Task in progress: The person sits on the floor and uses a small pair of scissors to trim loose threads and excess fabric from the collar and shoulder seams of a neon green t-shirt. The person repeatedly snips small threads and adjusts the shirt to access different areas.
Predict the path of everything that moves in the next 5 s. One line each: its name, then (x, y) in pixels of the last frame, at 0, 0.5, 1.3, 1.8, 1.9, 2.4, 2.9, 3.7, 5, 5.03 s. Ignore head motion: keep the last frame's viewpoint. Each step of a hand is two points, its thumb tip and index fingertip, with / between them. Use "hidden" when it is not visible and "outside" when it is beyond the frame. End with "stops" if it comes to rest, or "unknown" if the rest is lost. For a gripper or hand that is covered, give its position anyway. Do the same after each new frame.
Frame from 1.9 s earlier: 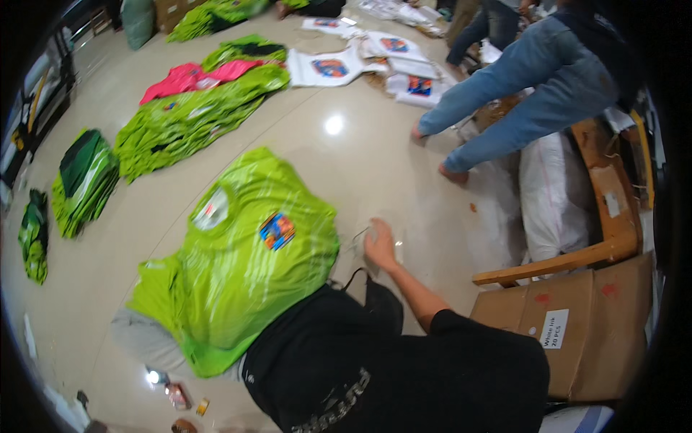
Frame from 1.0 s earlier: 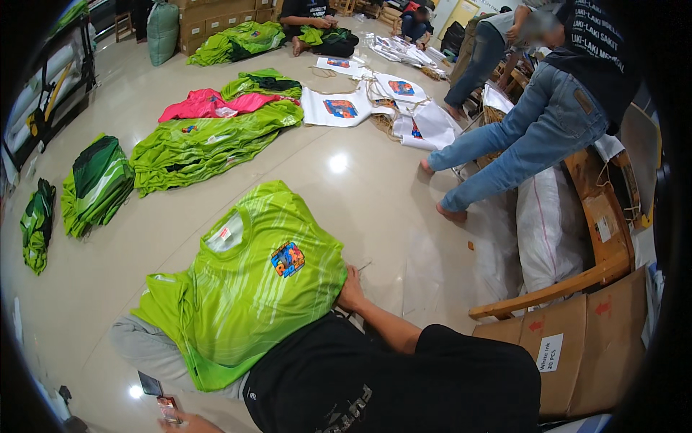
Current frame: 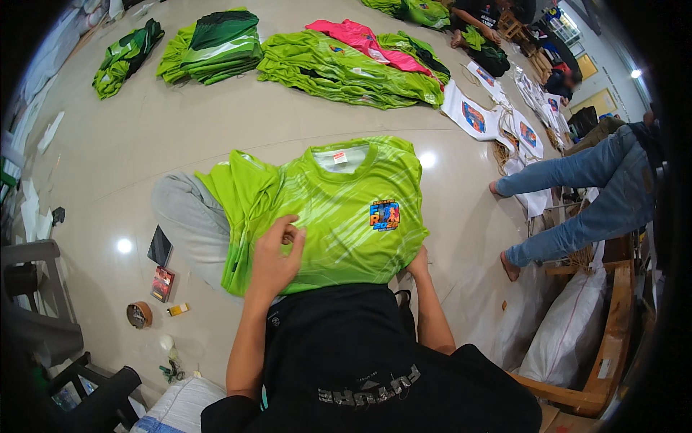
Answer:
small red-handled thread scissors: hidden (427, 244) (388, 180) (380, 200) (380, 199) (386, 179) (386, 178) (379, 178) (378, 169) (378, 169)
neon green printed t-shirt: (333, 222) (333, 222) (337, 213) (337, 211) (338, 211) (336, 208) (336, 205) (333, 210) stops
left hand: (297, 234)/(292, 224) (305, 239)/(298, 229) (366, 179)/(360, 172) (362, 185)/(364, 184) (366, 177)/(366, 181) (369, 173)/(369, 174) (372, 173)/(372, 172) (359, 166)/(360, 170) stops
right hand: (399, 246)/(405, 239) (425, 242)/(426, 242) (391, 165)/(383, 167) (370, 194)/(370, 183) (371, 194)/(371, 184) (385, 184)/(389, 183) (383, 183)/(388, 182) (376, 184)/(382, 179) (377, 174)/(382, 164) (377, 173)/(382, 164)

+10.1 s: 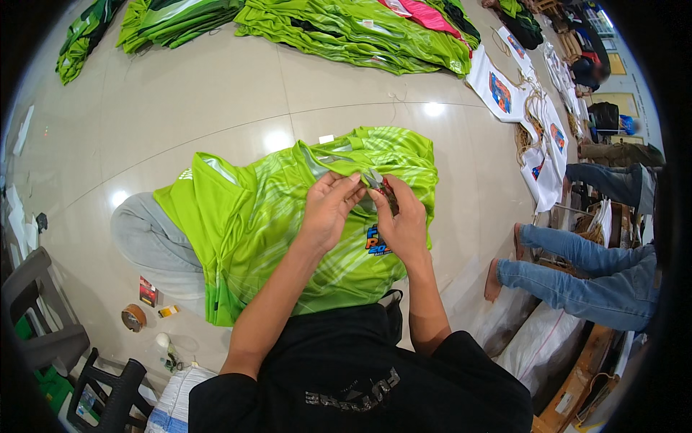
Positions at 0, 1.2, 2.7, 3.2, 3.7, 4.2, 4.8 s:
small red-handled thread scissors: (382, 185) (377, 184) (409, 202) (415, 211) (428, 185) (339, 210) (354, 209)
neon green printed t-shirt: (319, 232) (319, 232) (325, 240) (324, 241) (328, 243) (311, 252) (309, 253)
left hand: (353, 177)/(353, 172) (352, 179)/(351, 186) (293, 173)/(287, 152) (299, 160)/(298, 157) (285, 172)/(300, 174) (307, 194)/(308, 194) (306, 204)/(307, 199)
right hand: (376, 194)/(385, 179) (373, 192)/(380, 181) (392, 183)/(397, 196) (392, 192)/(398, 205) (415, 168)/(417, 177) (316, 217)/(315, 189) (332, 204)/(327, 176)

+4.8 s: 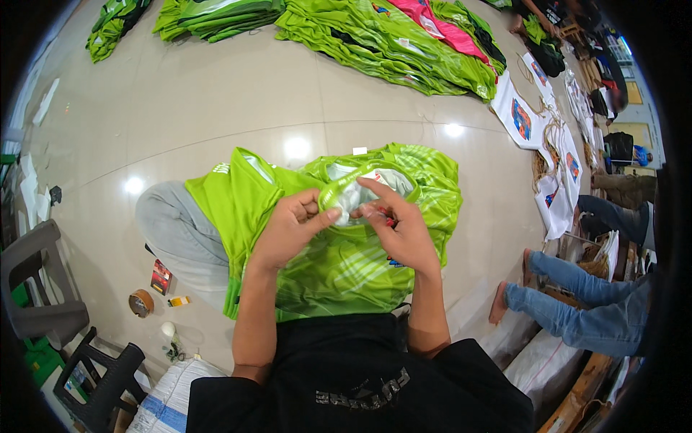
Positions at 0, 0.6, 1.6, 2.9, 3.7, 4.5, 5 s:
small red-handled thread scissors: (384, 220) (362, 270) (418, 202) (482, 214) (430, 189) (417, 237) (404, 236)
neon green printed t-shirt: (337, 258) (333, 260) (340, 258) (347, 251) (335, 301) (340, 308) (340, 308)
neon green printed t-shirt: (351, 162) (351, 162) (351, 162) (351, 162) (351, 162) (339, 228) (330, 230)
left hand: (341, 211)/(341, 206) (313, 187)/(318, 182) (326, 197)/(320, 193) (302, 257)/(285, 237) (281, 301)/(278, 277) (380, 210)/(384, 216) (383, 220)/(381, 224)
right hand: (364, 213)/(361, 187) (367, 269)/(350, 249) (409, 205)/(414, 186) (470, 209)/(468, 213) (416, 185)/(423, 179) (397, 229)/(404, 221) (390, 232)/(394, 220)

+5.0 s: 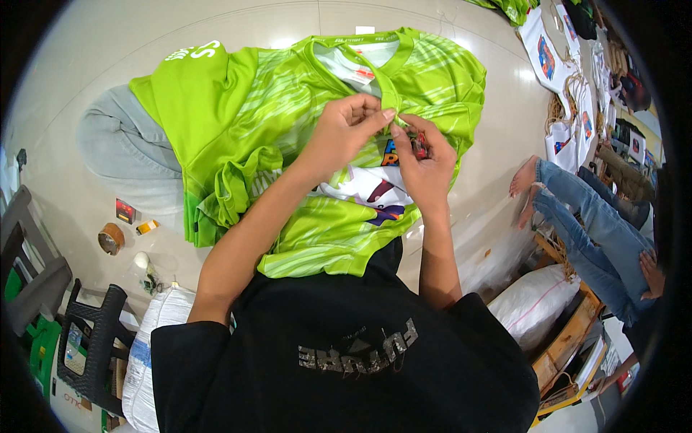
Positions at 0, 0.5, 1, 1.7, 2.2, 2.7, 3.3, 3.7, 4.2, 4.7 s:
small red-handled thread scissors: (415, 141) (411, 143) (409, 149) (410, 148) (428, 138) (412, 126) (412, 123) (410, 121) (430, 139) (426, 136)
neon green printed t-shirt: (319, 124) (324, 124) (333, 119) stops
left hand: (391, 117)/(386, 121) (389, 117)/(384, 119) (384, 114)/(381, 112) (382, 108)/(377, 113) (380, 108)/(376, 109) (375, 102)/(374, 104) (376, 104)/(375, 106) (376, 104)/(376, 106) (380, 106)/(377, 108) (382, 109)/(378, 114)
right hand: (397, 133)/(403, 120) (392, 135)/(399, 121) (391, 148)/(395, 125) (389, 148)/(394, 124) (409, 138)/(422, 121) (407, 140)/(415, 123) (409, 134)/(418, 118) (406, 134)/(416, 118) (408, 133)/(420, 115) (414, 117)/(417, 112)

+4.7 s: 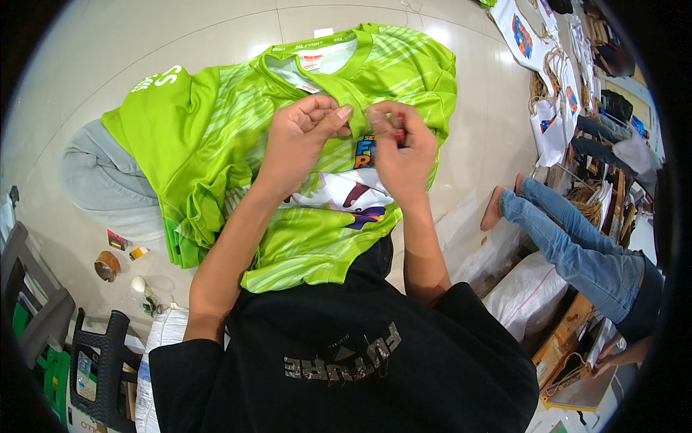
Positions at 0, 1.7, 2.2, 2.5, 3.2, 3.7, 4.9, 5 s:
small red-handled thread scissors: (396, 132) (335, 124) (420, 101) (396, 112) (419, 88) (353, 138) (327, 159) (326, 159)
neon green printed t-shirt: (297, 130) (268, 132) (275, 143) (284, 140) (262, 140) (255, 146) stops
left hand: (346, 111)/(344, 116) (251, 109)/(283, 106) (244, 94)/(229, 65) (292, 72)/(264, 61) (284, 123)/(301, 136) (279, 143)/(301, 141) (281, 149)/(309, 146) (282, 149)/(310, 146)
right hand: (380, 114)/(383, 109) (308, 146)/(329, 95) (398, 100)/(403, 94) (372, 107)/(385, 106) (398, 81)/(397, 87) (348, 155)/(347, 115) (327, 170)/(318, 141) (328, 168)/(319, 141)

